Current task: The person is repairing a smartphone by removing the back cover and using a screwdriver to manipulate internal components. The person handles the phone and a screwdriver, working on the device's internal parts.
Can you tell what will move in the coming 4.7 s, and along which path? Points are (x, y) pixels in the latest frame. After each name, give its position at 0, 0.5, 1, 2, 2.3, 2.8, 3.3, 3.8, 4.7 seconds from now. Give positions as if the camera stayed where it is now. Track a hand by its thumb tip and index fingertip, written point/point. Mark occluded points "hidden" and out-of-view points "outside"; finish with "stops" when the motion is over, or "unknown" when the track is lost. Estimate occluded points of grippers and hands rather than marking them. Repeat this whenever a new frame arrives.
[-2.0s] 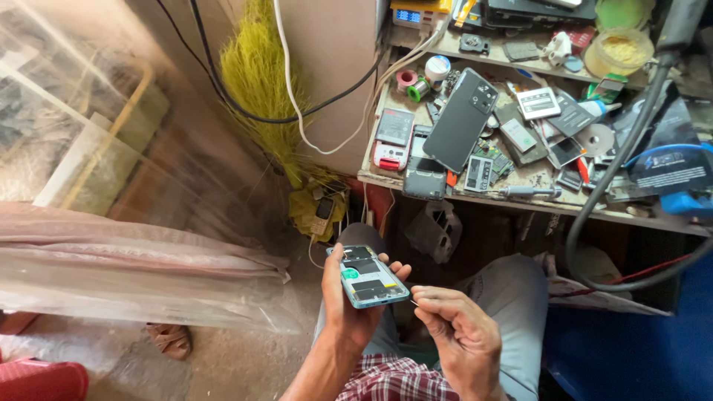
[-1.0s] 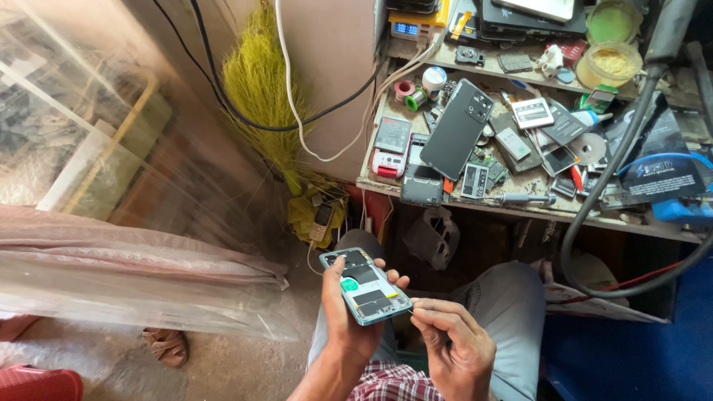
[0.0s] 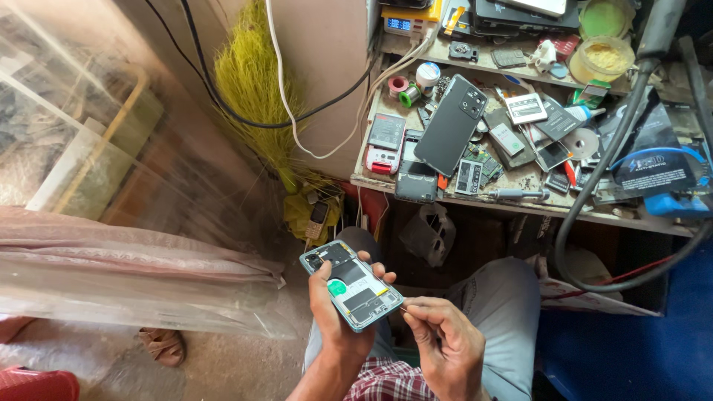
blue smartphone without back cover: (352, 285) (353, 286) (352, 287) (337, 286) (372, 298) (392, 361) (392, 375) (394, 380) (398, 382)
thin metal SIM ejector pin: (403, 309) (403, 308) (404, 305) (406, 320) (408, 325) (412, 334) (415, 342) stops
left hand: (326, 263)/(364, 257) (326, 265)/(362, 257) (327, 266)/(364, 258) (322, 281)/(337, 239) (357, 307)/(349, 271) (403, 343)/(402, 339) (389, 360)/(401, 353) (393, 365)/(405, 355) (402, 370)/(410, 361)
right hand: (408, 314)/(412, 310) (408, 316)/(412, 310) (406, 314)/(411, 308) (425, 310)/(419, 313) (429, 293)/(423, 291) (419, 334)/(413, 331) (427, 342)/(424, 333) (423, 347)/(421, 339) (430, 352)/(427, 344)

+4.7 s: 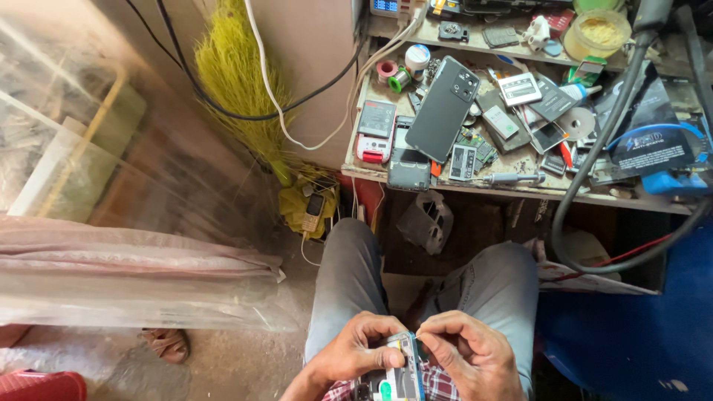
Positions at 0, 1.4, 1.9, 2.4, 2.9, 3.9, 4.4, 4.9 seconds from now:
right hand: (428, 341)/(425, 334) (432, 341)/(426, 330) (432, 341)/(425, 337) (430, 341)/(432, 341) (431, 345)/(428, 344) (680, 193)/(679, 181) outside outside

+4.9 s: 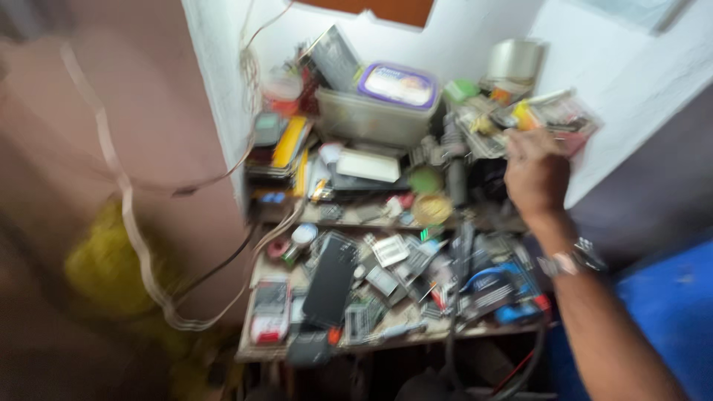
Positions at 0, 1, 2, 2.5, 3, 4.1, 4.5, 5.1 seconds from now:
small SIM card tray: hidden hidden hidden outside outside (345, 261) (336, 281) (336, 281)
left hand: outside/(337, 395) outside outside outside outside outside outside outside
right hand: (510, 140)/(507, 135) outside outside outside outside (353, 249)/(352, 246) outside/(335, 382) outside

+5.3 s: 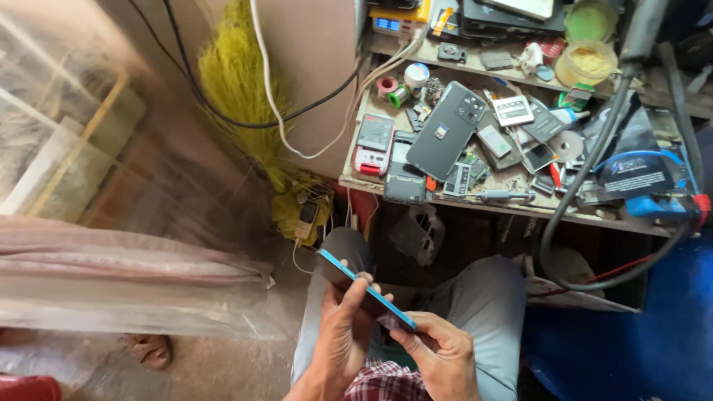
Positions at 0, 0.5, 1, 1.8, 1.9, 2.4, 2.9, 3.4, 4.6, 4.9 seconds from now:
blue smartphone without back cover: (365, 292) (360, 290) (361, 295) (375, 319) (376, 320) (383, 327) (388, 331) (390, 334) (416, 345) (427, 355)
left hand: (359, 288)/(352, 267) (367, 283)/(349, 264) (376, 291)/(348, 271) (399, 323)/(366, 287) (400, 326)/(367, 288) (408, 337)/(374, 295) (413, 346)/(378, 300) (414, 350)/(378, 300) (430, 388)/(404, 309) (426, 394)/(425, 316)
right hand: (397, 334)/(397, 320) (408, 341)/(403, 318) (412, 347)/(403, 322) (414, 377)/(403, 355) (413, 379)/(404, 358) (415, 385)/(407, 370) (415, 390)/(410, 371) (414, 390)/(414, 375) (450, 349)/(443, 321) (466, 372)/(446, 337)

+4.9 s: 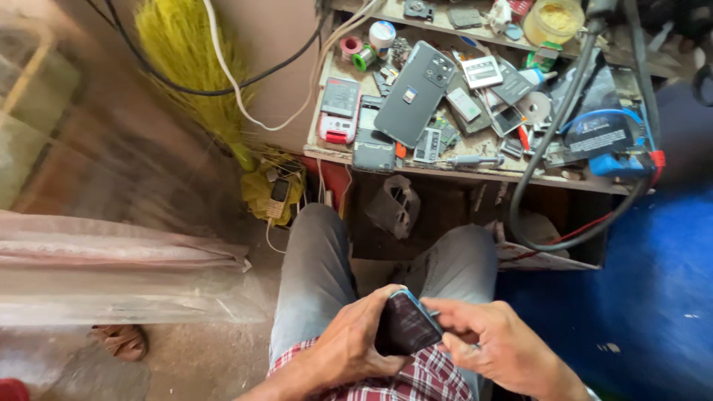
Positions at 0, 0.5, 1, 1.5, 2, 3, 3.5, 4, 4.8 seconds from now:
blue smartphone without back cover: (407, 324) (406, 336) (405, 341) (358, 322) (353, 322) (345, 307) (349, 287) (362, 332) (371, 353)
left hand: (406, 361)/(403, 286) (397, 370)/(408, 300) (392, 376)/(409, 305) (346, 315)/(394, 302) (336, 287)/(395, 323) (320, 282)/(386, 293) (344, 273)/(348, 256) (338, 305)/(341, 316) (355, 337)/(354, 337)
right hand: (445, 338)/(424, 305) (441, 356)/(420, 328) (442, 360)/(423, 337) (427, 306)/(411, 285) (419, 301)/(405, 291) (353, 384)/(357, 346) (366, 346)/(373, 309) (409, 355)/(394, 343) (431, 370)/(406, 354)

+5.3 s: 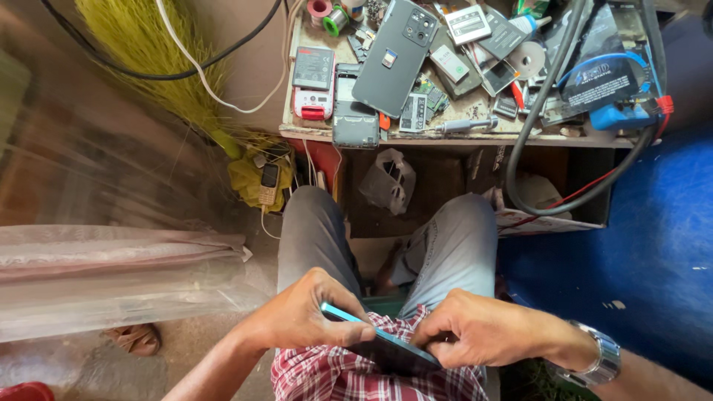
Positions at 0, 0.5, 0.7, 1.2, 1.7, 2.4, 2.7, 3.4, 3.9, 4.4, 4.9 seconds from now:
blue smartphone without back cover: (381, 343) (382, 343) (383, 343) (374, 343) (372, 347) (368, 346) (366, 343) (375, 336) (385, 307) (383, 307) (385, 315)
left hand: (366, 331)/(364, 328) (371, 333)/(368, 327) (374, 332)/(371, 328) (356, 329)/(357, 328) (353, 330)/(349, 334) (343, 330)/(343, 335) (341, 323)/(342, 329) (345, 312)/(349, 321) (359, 292)/(374, 290) (381, 307)/(391, 294) (385, 322)/(395, 311)
right hand: (435, 353)/(411, 349) (432, 359)/(417, 352) (437, 359)/(425, 353) (438, 357)/(414, 346) (433, 361)/(408, 346) (433, 354)/(413, 336) (427, 352)/(409, 332) (431, 356)/(413, 341) (444, 296)/(421, 272) (436, 288)/(416, 272) (445, 307)/(423, 294)

